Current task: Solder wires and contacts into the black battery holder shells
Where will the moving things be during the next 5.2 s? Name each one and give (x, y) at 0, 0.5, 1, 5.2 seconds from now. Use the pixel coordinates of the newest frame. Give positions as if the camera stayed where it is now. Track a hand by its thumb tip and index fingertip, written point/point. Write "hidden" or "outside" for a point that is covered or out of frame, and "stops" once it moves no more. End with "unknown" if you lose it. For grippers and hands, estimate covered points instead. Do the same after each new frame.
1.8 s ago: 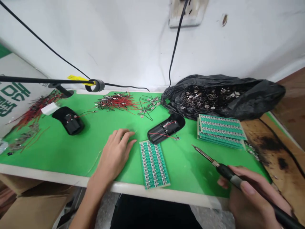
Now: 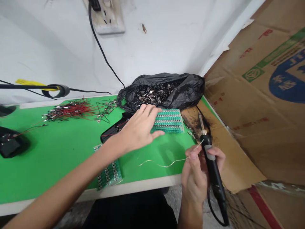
thin silver solder wire: (167, 165) (151, 170) (151, 172) hidden
stack of green circuit board panels: (168, 120) (166, 120) (168, 119) (32, 162)
left hand: (164, 134)/(162, 116) (161, 131)/(164, 107) (162, 130)/(167, 107) outside

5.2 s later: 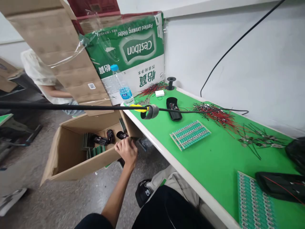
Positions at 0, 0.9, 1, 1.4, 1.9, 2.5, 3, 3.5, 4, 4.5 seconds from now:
thin silver solder wire: hidden hidden hidden (248, 228) outside outside outside outside outside (261, 198)
single green circuit board panel: (256, 205) (256, 205) (256, 205) (256, 205) (259, 204) (250, 192) (285, 211) stops
black battery holder shell with wires: (281, 186) (281, 186) (281, 186) (281, 186) (281, 186) (281, 186) (281, 186) (281, 186) (286, 177) (281, 177)
open cardboard box: (88, 145) (163, 151) (163, 151) (163, 151) (163, 151) (163, 151) (163, 151) (163, 151) hidden hidden
left hand: (134, 139)/(128, 137) (197, 188)/(208, 185) outside outside (271, 219)/(246, 182) (241, 193)/(240, 173) (285, 206)/(270, 176) outside outside outside

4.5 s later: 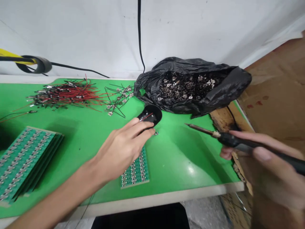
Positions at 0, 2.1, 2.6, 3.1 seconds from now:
black soldering iron: (248, 147) hidden hidden (203, 167)
thin silver solder wire: (88, 205) hidden hidden (103, 180)
black battery holder shell with wires: (145, 123) (140, 130) (143, 126) (145, 124)
left hand: (146, 137)/(157, 133) (136, 147)/(150, 138) (141, 141)/(152, 134) (146, 141)/(150, 140)

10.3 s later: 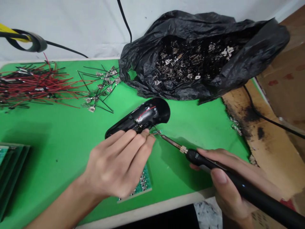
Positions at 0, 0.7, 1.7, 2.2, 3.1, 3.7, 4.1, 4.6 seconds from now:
black soldering iron: (226, 178) hidden (244, 176) (243, 175) (241, 175) (248, 177) (247, 176) (259, 180)
thin silver solder wire: hidden outside (83, 227) (82, 227) (81, 228) (58, 219) (51, 208) (28, 225)
left hand: (149, 139)/(152, 140) (137, 138)/(148, 133) (146, 143)/(149, 141) (147, 144)/(149, 142) (147, 146)/(150, 144) (69, 108)/(70, 109) (89, 120)/(81, 116) (84, 139)/(67, 116)

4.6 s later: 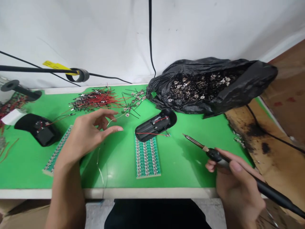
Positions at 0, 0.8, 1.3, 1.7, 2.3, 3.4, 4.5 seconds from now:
black soldering iron: (238, 170) (239, 176) (240, 177) (243, 177) (238, 176) (227, 165) (221, 163)
thin silver solder wire: (99, 167) (152, 138) (166, 136) (166, 137) (168, 135) stops
black battery holder shell with wires: (156, 125) (157, 124) (159, 123) (160, 122) (161, 120) stops
left hand: (126, 130)/(118, 116) (154, 135)/(156, 134) (160, 137)/(160, 137) (163, 136)/(164, 137) (165, 139)/(166, 140) stops
right hand: (231, 159)/(220, 149) (227, 160)/(217, 151) (223, 161)/(217, 152) (230, 161)/(222, 151) (225, 162)/(218, 153) (208, 155)/(203, 146) (205, 155)/(201, 145)

